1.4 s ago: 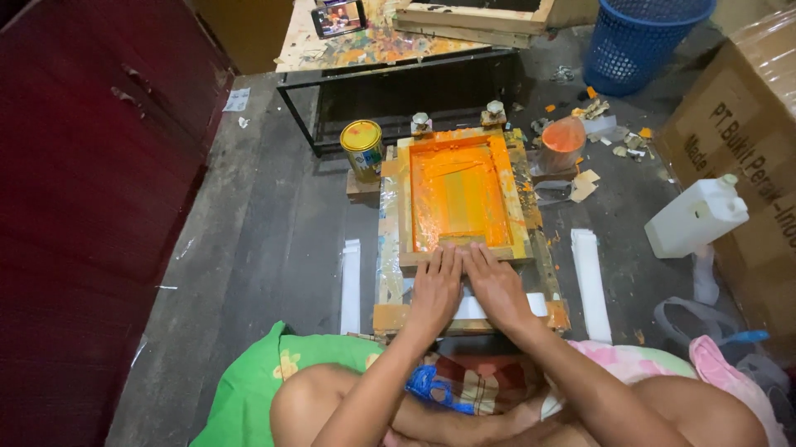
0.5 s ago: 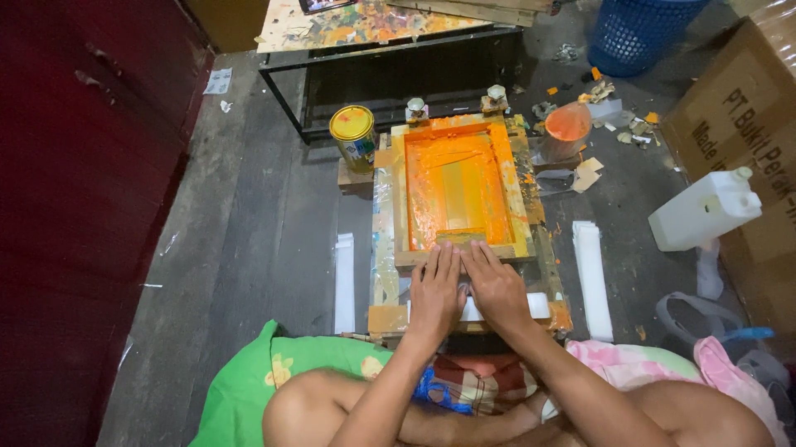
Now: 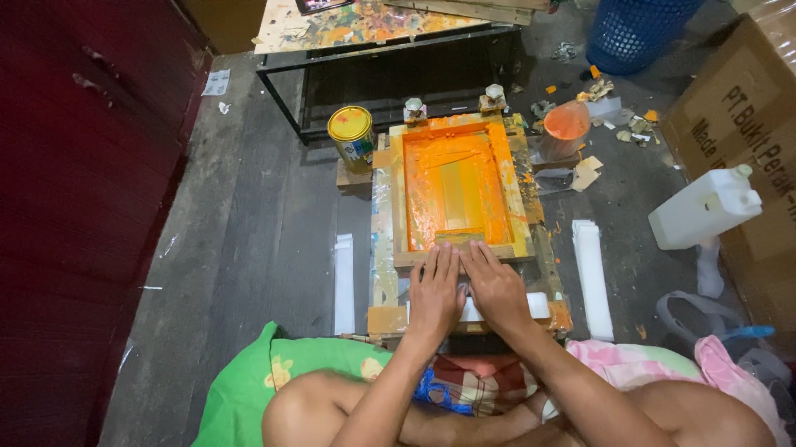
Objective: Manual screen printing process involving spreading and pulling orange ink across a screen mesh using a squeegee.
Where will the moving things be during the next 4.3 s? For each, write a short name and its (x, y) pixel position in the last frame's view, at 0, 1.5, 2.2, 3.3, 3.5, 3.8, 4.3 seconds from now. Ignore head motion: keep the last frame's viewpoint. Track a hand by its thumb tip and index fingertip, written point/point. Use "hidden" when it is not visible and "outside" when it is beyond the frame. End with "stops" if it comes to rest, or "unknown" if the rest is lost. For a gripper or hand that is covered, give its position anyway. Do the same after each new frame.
wooden squeegee: (459, 250) (459, 253) (453, 174) (463, 241) (466, 246) stops
left hand: (462, 287)/(456, 249) (452, 272)/(460, 254) (443, 178)/(449, 168) (454, 253)/(456, 240) (459, 258)/(463, 244) (459, 275)/(464, 251) (465, 284)/(463, 249)
right hand: (472, 276)/(461, 250) (471, 263)/(460, 251) (458, 174)/(455, 168) (484, 245)/(479, 246) (486, 251)/(476, 251) (479, 269)/(468, 252) (481, 278)/(467, 248)

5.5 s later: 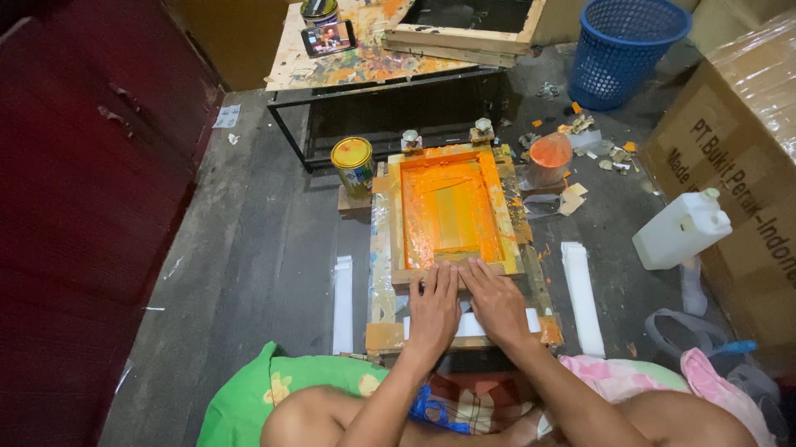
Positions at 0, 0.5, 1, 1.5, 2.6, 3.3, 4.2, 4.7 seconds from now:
wooden squeegee: (458, 267) (457, 267) (456, 270) (450, 245) (446, 244) (454, 270) stops
left hand: (456, 297)/(455, 266) (457, 296)/(455, 266) (452, 283)/(455, 266) (442, 248)/(448, 240) (442, 248)/(443, 241) (450, 284)/(451, 272) (450, 300)/(450, 268) (451, 300)/(451, 267)
right hand: (475, 295)/(460, 267) (475, 296)/(460, 267) (473, 297)/(460, 269) (463, 260)/(450, 237) (465, 250)/(450, 239) (468, 282)/(455, 265) (468, 294)/(457, 266) (468, 291)/(456, 265)

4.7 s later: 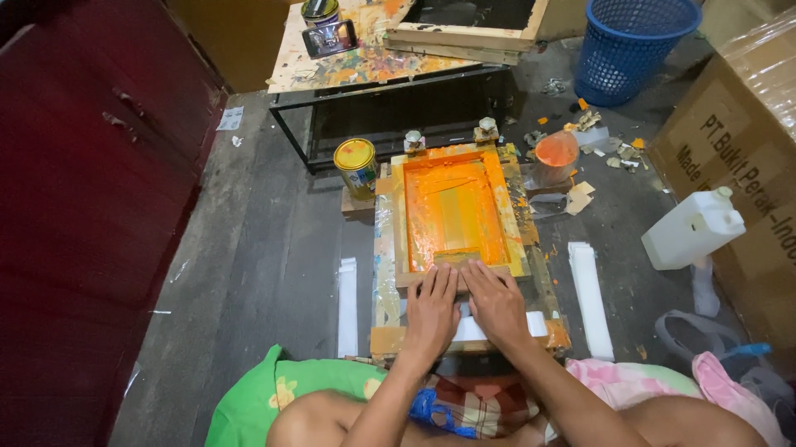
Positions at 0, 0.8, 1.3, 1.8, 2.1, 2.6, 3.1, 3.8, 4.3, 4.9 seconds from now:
wooden squeegee: (458, 268) (458, 268) (459, 273) (464, 274) (460, 265) (448, 201) (451, 215) (459, 278) stops
left hand: (457, 304)/(456, 271) (457, 303)/(457, 271) (457, 304)/(458, 272) (454, 291)/(461, 275) (452, 272)/(455, 264) (441, 209)/(443, 197) (441, 220)/(444, 212) (452, 287)/(453, 275) (456, 287)/(456, 285) (462, 295)/(459, 283)
right hand: (474, 294)/(462, 268) (475, 296)/(463, 270) (477, 299)/(464, 270) (476, 300)/(463, 270) (473, 270)/(465, 266) (457, 207)/(448, 193) (458, 214)/(452, 209) (475, 284)/(466, 282) stops

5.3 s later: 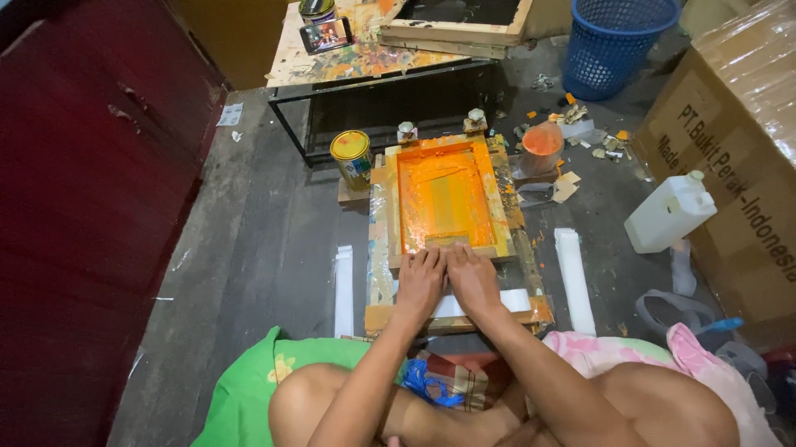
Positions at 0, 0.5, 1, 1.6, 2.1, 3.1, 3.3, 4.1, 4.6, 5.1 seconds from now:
wooden squeegee: (446, 252) (450, 245) (446, 244) (447, 247) (445, 214) (440, 210) (443, 233) (449, 254) (450, 248) (448, 248)
left hand: (447, 272)/(445, 253) (446, 270)/(448, 245) (445, 270)/(446, 243) (441, 269)/(445, 246) (438, 222)/(440, 209) (435, 212)/(435, 207) (437, 236)/(438, 232) (444, 275)/(447, 256) (448, 283)/(447, 248) (448, 282)/(445, 249)
right hand: (454, 259)/(450, 256) (460, 256)/(452, 246) (461, 261)/(450, 243) (460, 267)/(448, 245) (458, 220)/(445, 205) (451, 212)/(445, 209) (459, 240)/(451, 234) (464, 265)/(450, 254) (471, 272)/(455, 246) (466, 270)/(453, 245)

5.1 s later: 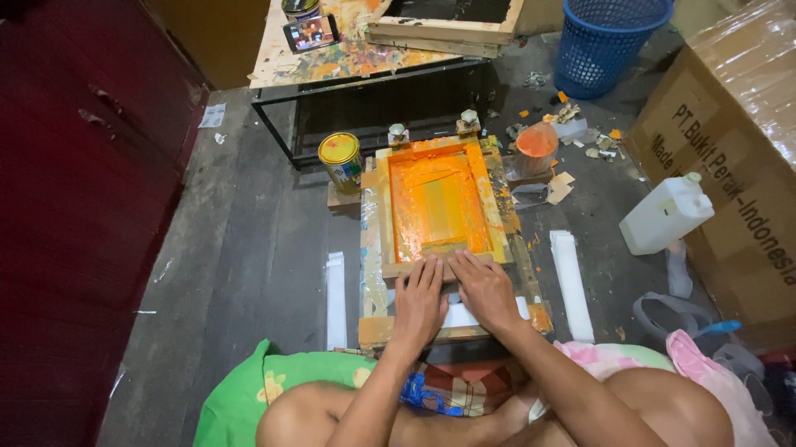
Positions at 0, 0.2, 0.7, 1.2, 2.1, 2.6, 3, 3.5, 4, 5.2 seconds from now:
wooden squeegee: (444, 261) (443, 259) (443, 260) (444, 261) (435, 213) (433, 189) (441, 231) (451, 261) stops
left hand: (444, 296)/(441, 262) (445, 295)/(441, 262) (445, 296)/(440, 263) (444, 296)/(440, 264) (432, 219)/(431, 212) (427, 195)/(428, 184) (435, 235)/(435, 231) (443, 273)/(444, 261) (444, 304)/(445, 265) (448, 302)/(444, 266)
right hand: (463, 283)/(449, 258) (460, 283)/(448, 259) (459, 282)/(448, 260) (460, 283)/(449, 262) (444, 217)/(436, 206) (438, 185)/(435, 184) (453, 232)/(453, 234) (466, 268)/(458, 266) (461, 294)/(451, 263) (465, 286)/(452, 261)

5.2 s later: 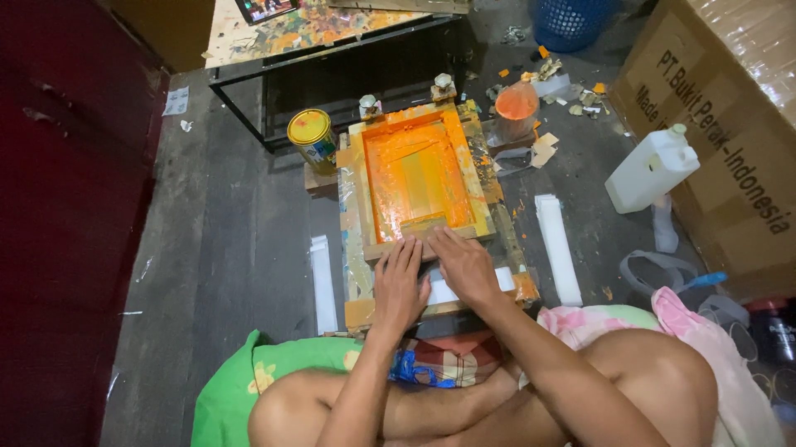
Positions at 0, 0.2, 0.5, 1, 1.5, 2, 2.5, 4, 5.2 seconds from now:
wooden squeegee: (424, 237) (424, 236) (426, 237) (425, 240) (422, 236) (409, 164) (409, 175) (423, 239) (421, 238)
left hand: (427, 278)/(420, 242) (427, 277)/(421, 242) (428, 278)/(421, 243) (419, 273)/(422, 244) (414, 240)/(421, 229) (401, 166)/(404, 154) (402, 177)/(405, 170) (426, 266)/(420, 237) (426, 268)/(421, 237)
right hand: (444, 261)/(429, 237) (442, 260)/(426, 236) (442, 261)/(427, 236) (438, 252)/(425, 239) (439, 239)/(424, 226) (420, 171)/(407, 157) (417, 174)/(408, 167) (439, 256)/(422, 238) (436, 256)/(423, 237)

